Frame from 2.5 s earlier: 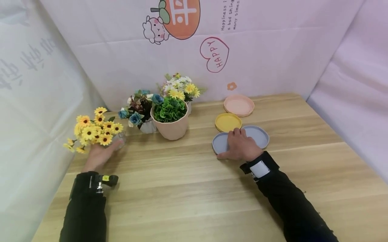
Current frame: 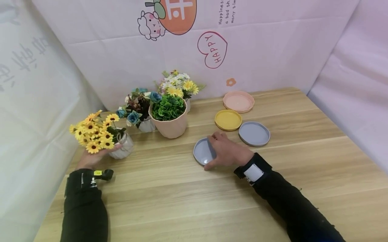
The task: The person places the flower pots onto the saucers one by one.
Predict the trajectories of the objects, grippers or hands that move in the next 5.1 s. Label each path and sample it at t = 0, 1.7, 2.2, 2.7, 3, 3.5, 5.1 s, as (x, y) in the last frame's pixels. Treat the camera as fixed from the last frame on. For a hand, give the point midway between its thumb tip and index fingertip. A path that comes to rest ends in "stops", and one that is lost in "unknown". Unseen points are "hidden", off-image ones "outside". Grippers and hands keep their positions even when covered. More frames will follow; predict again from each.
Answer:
white pot of yellow sunflowers: (107, 137) (131, 144) (138, 145) (146, 147) (150, 148) (154, 148) hidden
blue-grey saucer: (206, 151) (199, 157) (198, 157) (198, 158) (196, 159) (194, 161) (193, 162)
left hand: (115, 134) (133, 150) (140, 151) (149, 151) (153, 150) (159, 149) unknown
right hand: (209, 152) (202, 158) (202, 158) (201, 159) stops

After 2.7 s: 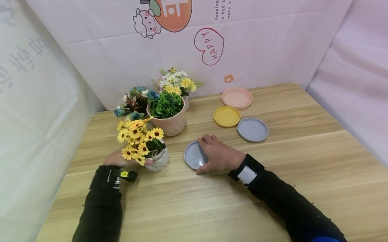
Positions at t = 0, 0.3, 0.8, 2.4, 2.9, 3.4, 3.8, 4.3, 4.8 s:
white pot of yellow sunflowers: (145, 145) (149, 146) (154, 146) hidden hidden (182, 146) stops
blue-grey saucer: (197, 155) (195, 156) (193, 158) (192, 159) (194, 165) (193, 166) (190, 169) stops
left hand: (148, 149) (152, 148) (158, 147) unknown
right hand: (200, 156) (198, 157) (196, 158) (197, 158) (196, 159) (199, 163) (191, 160) stops

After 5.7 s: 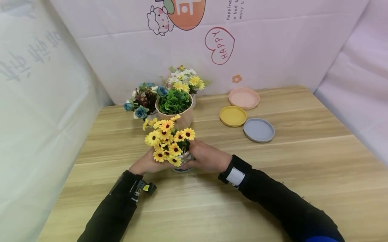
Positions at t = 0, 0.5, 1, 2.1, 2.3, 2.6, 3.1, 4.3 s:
white pot of yellow sunflowers: (173, 144) (161, 144) (149, 145) (118, 147) (112, 147) (106, 145) stops
blue-grey saucer: (182, 168) (172, 169) (162, 169) (135, 170) (129, 169) (125, 166) (122, 162) (124, 160)
left hand: (180, 149) (169, 150) (156, 151) (130, 152) (125, 151) (120, 148) (117, 144) (109, 168)
right hand: (183, 157) (174, 156) (165, 157) (139, 159) (134, 157) (128, 153) (125, 150) (145, 150)

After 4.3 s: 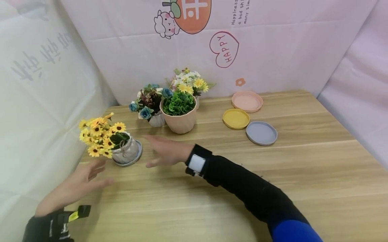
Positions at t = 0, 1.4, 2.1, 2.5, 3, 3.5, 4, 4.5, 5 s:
pink saucer: (247, 101) (247, 101) (251, 103) (258, 106) (269, 111) (281, 118) (291, 127) (299, 137) (296, 150)
left hand: (114, 166) (185, 119) (189, 121) stops
right hand: (149, 149) (260, 112) (261, 116) (266, 120) (277, 126) (292, 132) (301, 143) (308, 156) (305, 171)

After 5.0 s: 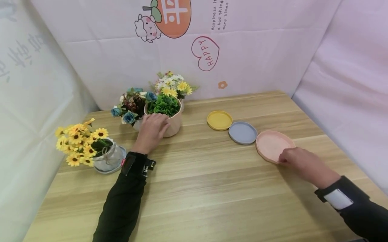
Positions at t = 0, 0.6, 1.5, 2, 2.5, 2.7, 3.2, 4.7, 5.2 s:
pink saucer: (275, 147) (267, 157) (235, 160) (218, 156) (211, 151) (210, 151) (210, 149) (212, 149) (205, 151)
pink pot with green plant: (164, 115) (164, 115) (165, 115) (164, 115) (165, 115) (165, 116) (164, 118) (166, 131) (167, 136)
left hand: (175, 122) (175, 122) (175, 122) (174, 123) (174, 123) (174, 123) (174, 126) (173, 145) (173, 152)
right hand: (284, 166) (276, 177) (249, 178) (233, 172) (227, 166) (225, 164) (225, 162) (224, 162) (218, 165)

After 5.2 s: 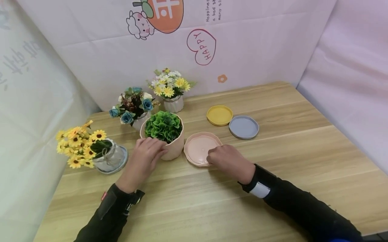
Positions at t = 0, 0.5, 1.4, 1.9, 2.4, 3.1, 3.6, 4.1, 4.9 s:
pink saucer: (202, 149) (203, 148) (208, 160) (208, 160) (204, 162) (199, 163) (188, 164) (176, 167) (154, 172)
pink pot with green plant: (164, 135) (164, 136) (200, 131) (203, 137) (202, 138) (196, 138) (183, 140) (169, 142) (143, 148)
left hand: (171, 150) (170, 150) (204, 146) (208, 153) (194, 141) (194, 140) (181, 142) (167, 145) (143, 152)
right hand: (217, 162) (218, 164) (227, 141) (222, 141) (213, 137) (204, 138) (193, 138) (180, 141) (156, 147)

